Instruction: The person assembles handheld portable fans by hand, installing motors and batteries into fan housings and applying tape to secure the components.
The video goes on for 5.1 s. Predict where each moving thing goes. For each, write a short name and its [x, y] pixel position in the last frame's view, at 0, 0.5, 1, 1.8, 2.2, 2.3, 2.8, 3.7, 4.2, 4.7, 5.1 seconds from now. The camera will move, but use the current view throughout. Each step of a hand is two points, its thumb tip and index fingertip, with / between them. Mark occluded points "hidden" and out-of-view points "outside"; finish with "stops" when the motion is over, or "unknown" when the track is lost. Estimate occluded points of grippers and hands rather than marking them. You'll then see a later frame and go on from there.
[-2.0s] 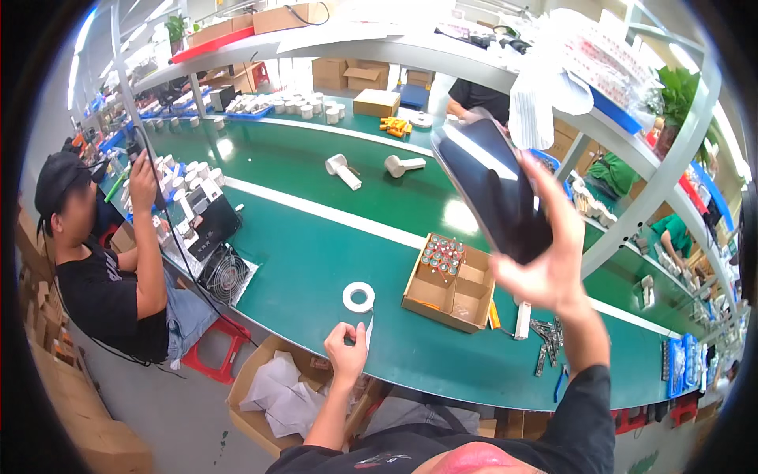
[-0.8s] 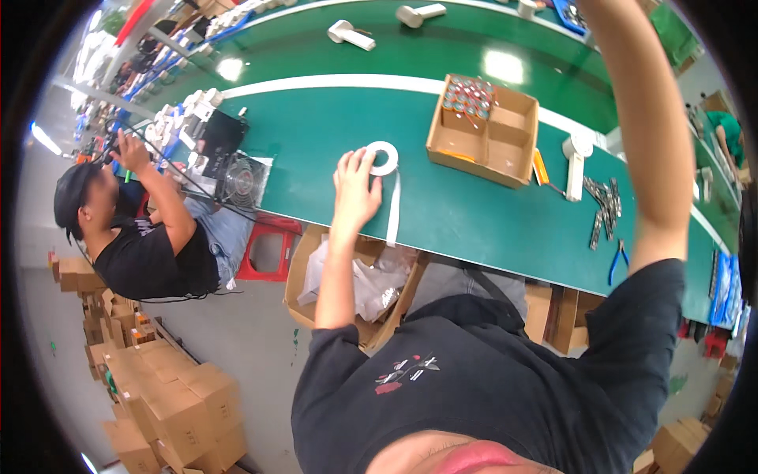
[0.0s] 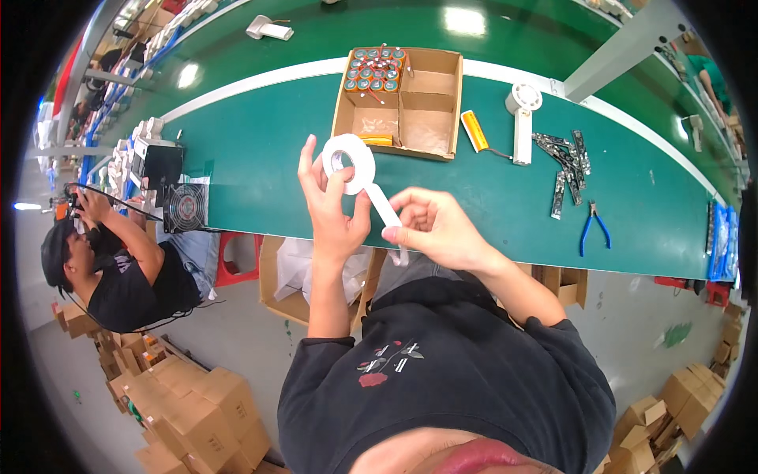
white tape roll: [348, 164] [326, 175] stops
yellow cylindrical battery: [474, 130] [474, 128] [475, 125] [574, 190] [564, 196] [547, 200] [434, 201] [412, 196] [377, 167] [326, 133] [278, 41]
white handheld fan housing: [523, 118] [523, 118] [523, 118] [523, 109] [508, 106] [497, 112] [400, 146] [402, 152] [366, 123] [309, 98] [277, 32]
left hand: [360, 190]/[358, 166] [334, 192]/[340, 175] [367, 185]/[338, 162] [528, 125]/[504, 117] [517, 124]/[491, 107] [504, 122]/[471, 109] [383, 129]/[390, 132] [400, 135]/[412, 127] [394, 162]/[377, 118] [335, 125]/[334, 102] [280, 37]/[280, 38]
right hand: [388, 230]/[385, 214] [492, 152]/[483, 126] [481, 140]/[481, 118] [576, 186]/[580, 169] [568, 195]/[579, 170] [550, 197]/[566, 168] [444, 195]/[463, 154] [424, 201]/[421, 166] [405, 191]/[407, 136] [363, 164]/[350, 121] [407, 138]/[396, 116]

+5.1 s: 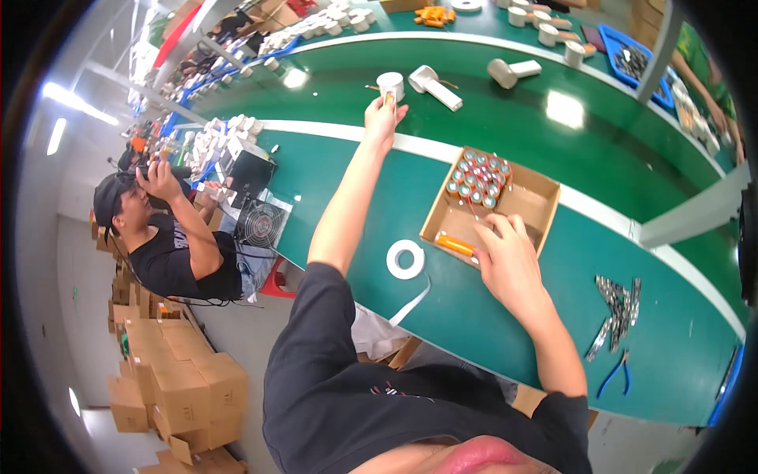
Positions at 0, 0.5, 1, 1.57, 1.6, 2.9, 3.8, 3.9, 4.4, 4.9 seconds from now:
white tape roll: [405, 258] [405, 258] [405, 258] [405, 258] [405, 258] [359, 271] [377, 283] [379, 278] [370, 271] [376, 266]
yellow cylindrical battery: [388, 102] [383, 84] [378, 89] [395, 102] stops
white handheld fan housing: [390, 91] [388, 75] [381, 78] [398, 91] stops
yellow cylindrical battery: [456, 244] [456, 244] [456, 244] [456, 244] [456, 244] [456, 244] [450, 229] [446, 227] [409, 278] [438, 267]
left hand: [391, 96]/[391, 95] [396, 99]/[387, 86] [389, 95]/[378, 86] [405, 152]/[394, 132] [408, 174]/[403, 156] [365, 302]/[367, 249] [404, 301]/[396, 283] [405, 296]/[397, 284] [405, 279]/[394, 266] [353, 275]/[390, 259]
right hand: [483, 252]/[480, 228] [479, 255]/[472, 235] [479, 262]/[466, 239] [476, 262]/[466, 239] [479, 262]/[469, 238] [408, 343]/[400, 267] [467, 235]/[466, 228] [463, 230]/[462, 221] [433, 270]/[422, 270] [443, 243]/[437, 228]

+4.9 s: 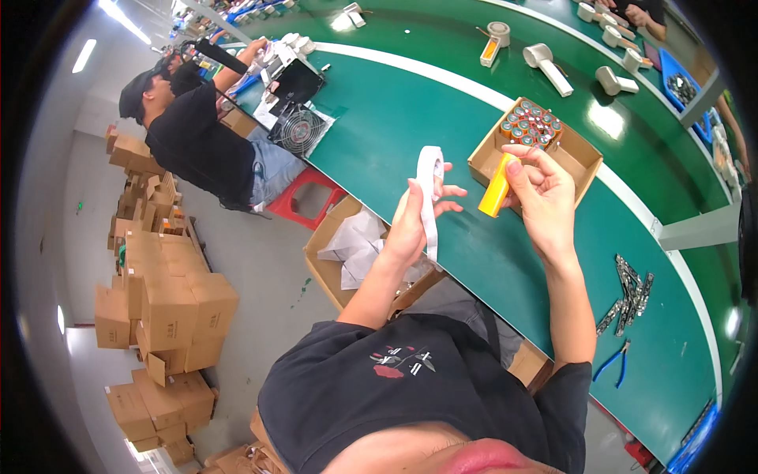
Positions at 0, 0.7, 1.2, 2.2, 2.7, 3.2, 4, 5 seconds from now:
white tape roll: [430, 178] [447, 167] [455, 186] [463, 207] [485, 202] [476, 207] [491, 196] [501, 187]
yellow cylindrical battery: [499, 185] [499, 179] [496, 198] [497, 205] [513, 193] [508, 204] [517, 184] [538, 150]
left hand: [409, 177]/[444, 175] [467, 193]/[450, 164] [456, 220]/[453, 191] [469, 247]/[462, 216] [494, 240]/[484, 212] [470, 233]/[476, 214] [488, 221]/[489, 201] [498, 215]/[494, 191]
right hand: [509, 163]/[501, 153] [510, 162]/[496, 150] [496, 185]/[488, 162] [496, 195]/[501, 195] [509, 179]/[512, 178] [505, 198]/[513, 193] [513, 172]/[510, 162] [533, 141]/[540, 127]

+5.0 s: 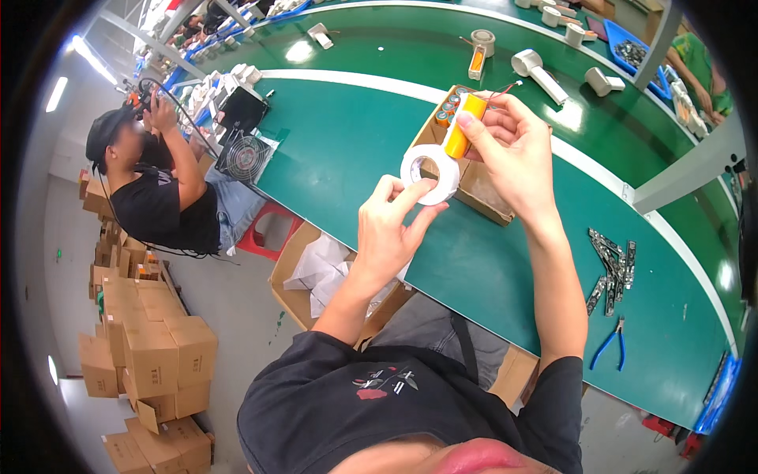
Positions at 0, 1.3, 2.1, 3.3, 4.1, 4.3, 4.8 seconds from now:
white tape roll: [430, 173] [394, 136] [388, 142] stops
yellow cylindrical battery: [465, 126] [581, 88] [658, 120] [588, 103] [539, 96] [540, 103] [524, 94]
white handheld fan housing: [538, 73] [538, 73] [567, 79] [539, 42] [506, 34] [505, 33] [471, 19]
left hand: [441, 209]/[431, 184] [408, 140]/[401, 113] [596, 84]/[583, 83] [514, 13]/[517, 10] [509, 41]/[492, 12] [507, 33]/[504, 12] [472, 15]/outside
right hand: [459, 117]/[467, 103] [596, 86]/[589, 82] [678, 125]/[667, 118] [591, 101]/[618, 80] [521, 105]/[553, 83] [523, 113]/[551, 89] [515, 112]/[534, 81]

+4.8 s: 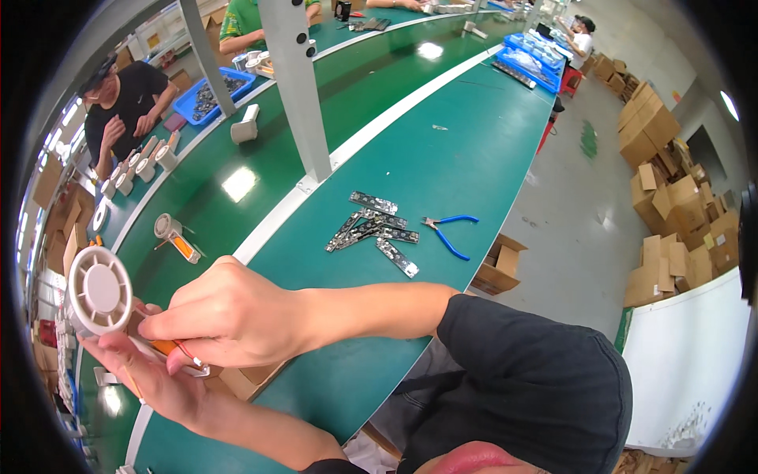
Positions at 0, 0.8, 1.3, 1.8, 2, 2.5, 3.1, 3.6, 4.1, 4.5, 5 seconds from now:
yellow cylindrical battery: [166, 346] [152, 356] [159, 355] [158, 363] [169, 360] [170, 369] [171, 365] [171, 366] [174, 366] hidden hidden
white handheld fan housing: [110, 301] [94, 313] [100, 314] [98, 323] [100, 326] [104, 338] [108, 332] [110, 332] [111, 332] [91, 383] [108, 401]
left hand: [101, 341]/[91, 303] [102, 360]/[99, 331] [104, 347]/[83, 332] [101, 356]/[74, 334] [106, 354]/[75, 344] [113, 357]/[70, 343] [118, 358]/[73, 336] [120, 355]/[70, 333] [129, 357]/[74, 339] [154, 345]/[72, 331] [177, 318]/[79, 309]
right hand: [182, 357]/[154, 335] [176, 365]/[161, 345] [179, 371]/[162, 353] [181, 380]/[158, 356] [184, 383]/[160, 362] [188, 386]/[165, 373] [189, 378]/[170, 369] [189, 383]/[172, 368] [187, 382]/[169, 363] [204, 370]/[172, 355] [216, 328]/[190, 294]

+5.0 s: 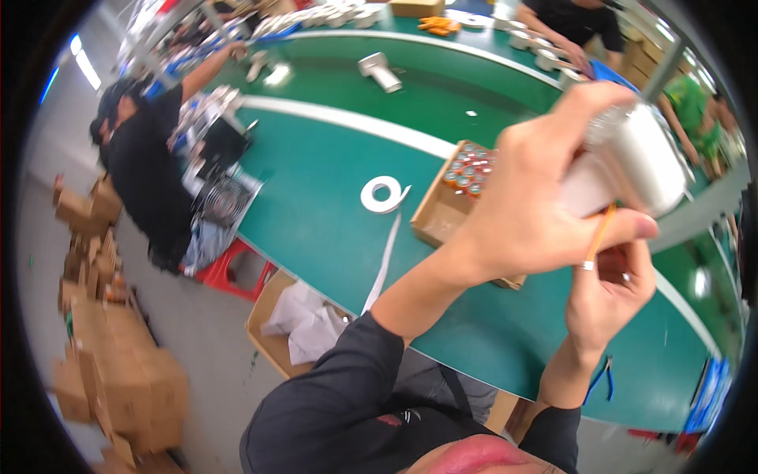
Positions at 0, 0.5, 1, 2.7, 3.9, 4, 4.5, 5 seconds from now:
yellow cylindrical battery: hidden hidden [622, 214] hidden hidden hidden hidden [573, 195]
white handheld fan housing: [622, 166] [630, 172] [606, 174] [598, 144] [604, 143] [602, 141] [601, 137] [589, 129]
left hand: [639, 229]/[624, 103] [640, 237]/[623, 121] [631, 233]/[631, 132] [617, 194]/[587, 104] [622, 195]/[587, 101] [622, 193]/[586, 100] [624, 189]/[581, 94] [607, 163]/[571, 97]
right hand: [579, 234]/[601, 204] [591, 239]/[618, 208] [608, 237]/[641, 212] [581, 228]/[593, 205] [587, 229]/[605, 200] [584, 230]/[601, 199] [578, 215]/[596, 189] [560, 206]/[576, 174]

